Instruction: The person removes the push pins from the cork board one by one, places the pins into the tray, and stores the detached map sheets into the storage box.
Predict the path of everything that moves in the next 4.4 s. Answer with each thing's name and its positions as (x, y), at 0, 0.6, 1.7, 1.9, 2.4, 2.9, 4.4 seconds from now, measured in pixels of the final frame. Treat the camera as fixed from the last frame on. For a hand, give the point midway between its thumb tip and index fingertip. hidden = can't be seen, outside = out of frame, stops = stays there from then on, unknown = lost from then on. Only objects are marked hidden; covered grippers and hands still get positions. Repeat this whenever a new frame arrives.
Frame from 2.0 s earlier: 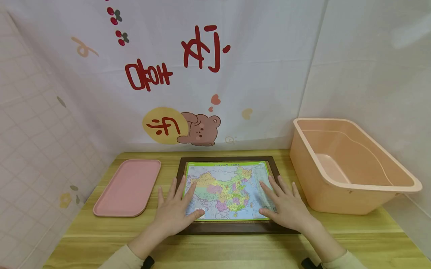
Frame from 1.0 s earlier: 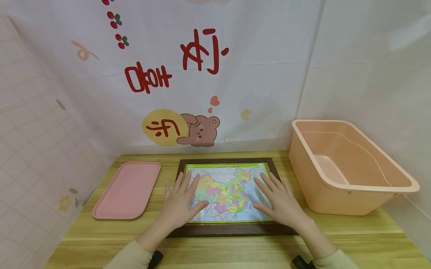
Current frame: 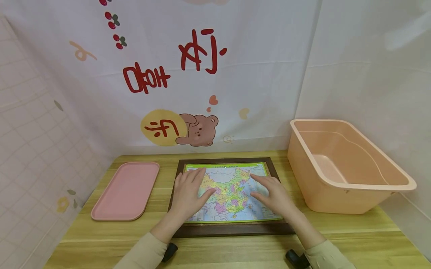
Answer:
left hand: (211, 180) (217, 178) (227, 174) (228, 172) (228, 166) stops
right hand: (252, 185) (252, 190) (252, 198) stops

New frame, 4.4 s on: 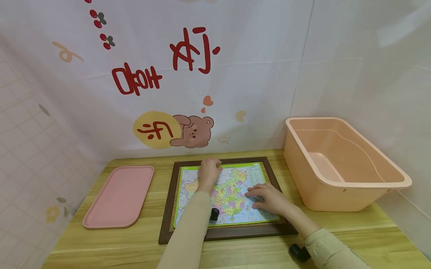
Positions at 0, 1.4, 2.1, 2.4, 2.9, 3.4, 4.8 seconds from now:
left hand: (223, 166) (222, 169) (222, 169) (222, 169) (220, 171) (220, 171) (220, 175)

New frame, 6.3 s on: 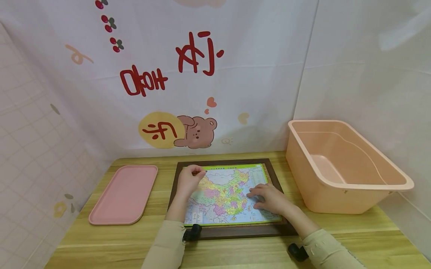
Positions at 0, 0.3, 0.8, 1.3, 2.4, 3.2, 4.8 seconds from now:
small metal push pin: (205, 173) (198, 172) (185, 171) (176, 172) (151, 173) (140, 176) (132, 191)
left hand: (204, 173) (196, 172) (184, 172) (173, 173) (149, 175) (136, 179) (127, 192)

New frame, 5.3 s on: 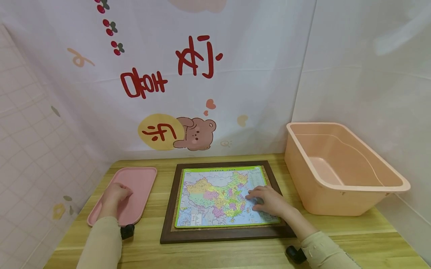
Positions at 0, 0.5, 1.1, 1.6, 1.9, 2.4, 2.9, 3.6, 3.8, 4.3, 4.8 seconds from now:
right hand: (250, 205) (250, 205) (250, 204) (251, 205) (251, 202) (258, 189) (263, 185) (268, 182) stops

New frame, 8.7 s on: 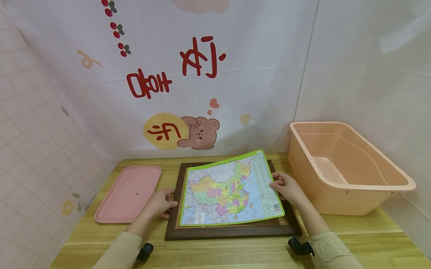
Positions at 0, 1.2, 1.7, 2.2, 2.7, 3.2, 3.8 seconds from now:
green-bordered China map sheet: (229, 190) (233, 184) (234, 180) (234, 173) (238, 164) (253, 150) (294, 135)
right hand: (271, 181) (277, 175) (280, 171) (282, 168) (288, 162) (310, 154) (354, 149)

